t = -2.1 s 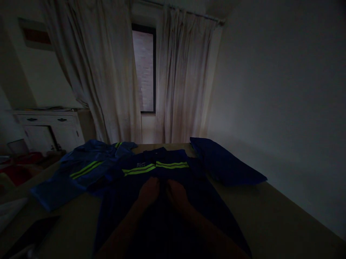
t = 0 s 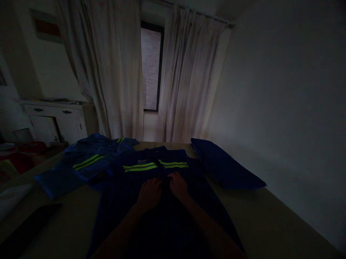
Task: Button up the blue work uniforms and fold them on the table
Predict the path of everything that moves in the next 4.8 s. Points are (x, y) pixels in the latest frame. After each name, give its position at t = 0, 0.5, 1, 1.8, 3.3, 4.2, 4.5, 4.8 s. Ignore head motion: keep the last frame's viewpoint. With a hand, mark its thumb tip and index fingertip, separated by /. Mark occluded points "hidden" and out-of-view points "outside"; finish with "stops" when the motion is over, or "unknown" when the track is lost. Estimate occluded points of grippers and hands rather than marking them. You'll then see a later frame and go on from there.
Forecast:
navy work shirt with neon stripes: (165, 199) (160, 192) (161, 193) (161, 196) (157, 189) (160, 193) stops
left hand: (160, 187)/(163, 182) (155, 169)/(156, 171) (157, 170)/(158, 171) (158, 170)/(159, 171) (154, 168)/(156, 167) (154, 189)/(161, 184) (160, 185)/(165, 185) (159, 184)/(164, 183)
right hand: (172, 179)/(167, 177) (162, 171)/(160, 174) (161, 173)/(160, 172) (161, 172)/(161, 172) (167, 200)/(162, 193) (164, 189)/(164, 188) (164, 188)/(165, 188) (165, 184)/(164, 186)

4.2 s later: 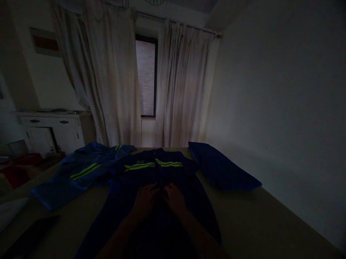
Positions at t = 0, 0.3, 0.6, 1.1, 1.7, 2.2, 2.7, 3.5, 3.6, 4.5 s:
left hand: (153, 195)/(160, 190) (158, 191)/(164, 191) (157, 190)/(162, 188) (158, 191)/(164, 186) (159, 186)/(157, 176) (164, 209)/(162, 214) (165, 199)/(161, 205) (164, 192)/(160, 199) (164, 192)/(160, 199) (153, 238)/(158, 218)
right hand: (163, 194)/(163, 193) (163, 194)/(163, 193) (164, 189)/(163, 192) (164, 188)/(164, 192) (159, 199)/(163, 202) (165, 188)/(169, 198) (162, 212)/(165, 207) (164, 203)/(160, 203) (164, 202)/(161, 203) (182, 184)/(183, 178)

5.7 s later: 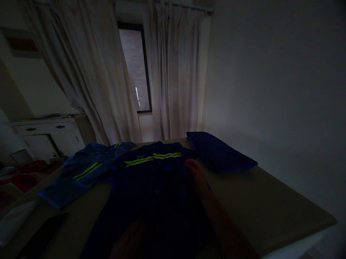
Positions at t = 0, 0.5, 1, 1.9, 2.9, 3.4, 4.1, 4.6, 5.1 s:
right hand: (185, 164)/(187, 163) (184, 164)/(186, 163) (172, 176)/(173, 173) (171, 174)/(170, 168) (197, 216)/(188, 214) (214, 207)/(207, 203) (209, 241)/(203, 208) (240, 228)/(229, 225) (154, 206)/(153, 185)

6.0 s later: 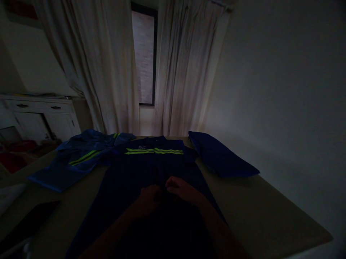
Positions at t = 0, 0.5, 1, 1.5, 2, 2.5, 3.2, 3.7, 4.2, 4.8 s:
left hand: (160, 201)/(162, 198) (162, 195)/(157, 209) (162, 225)/(153, 244) (148, 190)/(152, 185) (157, 199)/(161, 194) (160, 200)/(163, 195) (159, 198)/(161, 193) (159, 198)/(166, 187) (155, 200)/(162, 195) (157, 201)/(158, 200)
right hand: (167, 190)/(166, 189) (162, 186)/(162, 191) (159, 211)/(157, 197) (154, 207)/(158, 199) (164, 193)/(163, 185) (168, 187)/(166, 184) (165, 185)/(165, 182) (165, 186)/(165, 182) (168, 185)/(165, 183) (164, 200)/(162, 195)

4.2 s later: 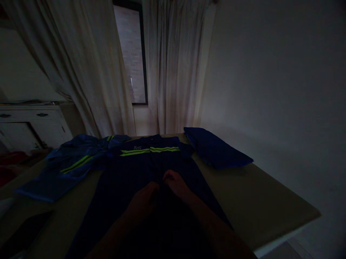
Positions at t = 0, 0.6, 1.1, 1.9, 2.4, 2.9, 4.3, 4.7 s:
left hand: (153, 199)/(160, 192) (155, 199)/(156, 198) (154, 197)/(156, 198) (155, 198)/(158, 200) (150, 201)/(154, 200) (155, 196)/(157, 196) (149, 196)/(153, 198) (152, 198)/(155, 201)
right hand: (165, 183)/(162, 181) (162, 197)/(160, 193) (161, 199)/(160, 195) (162, 196)/(160, 195) (160, 197)/(159, 197) (157, 200)/(157, 196) stops

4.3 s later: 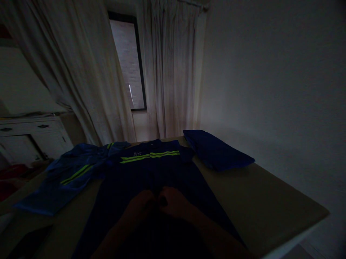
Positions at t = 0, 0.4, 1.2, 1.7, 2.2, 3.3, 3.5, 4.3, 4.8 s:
left hand: (151, 204)/(154, 205) (153, 205)/(157, 208) (153, 205)/(156, 206) (153, 205)/(154, 204) (152, 205)/(152, 205) (158, 215)/(158, 223) (156, 189)/(158, 190) (158, 191)/(159, 193) (156, 191)/(158, 194)
right hand: (159, 208)/(158, 204) (159, 207)/(158, 203) (158, 206)/(157, 203) (157, 203)/(157, 201) (156, 201)/(156, 200) (162, 194)/(163, 191) (165, 190)/(164, 190) (164, 193)/(163, 191) (163, 193)/(162, 192)

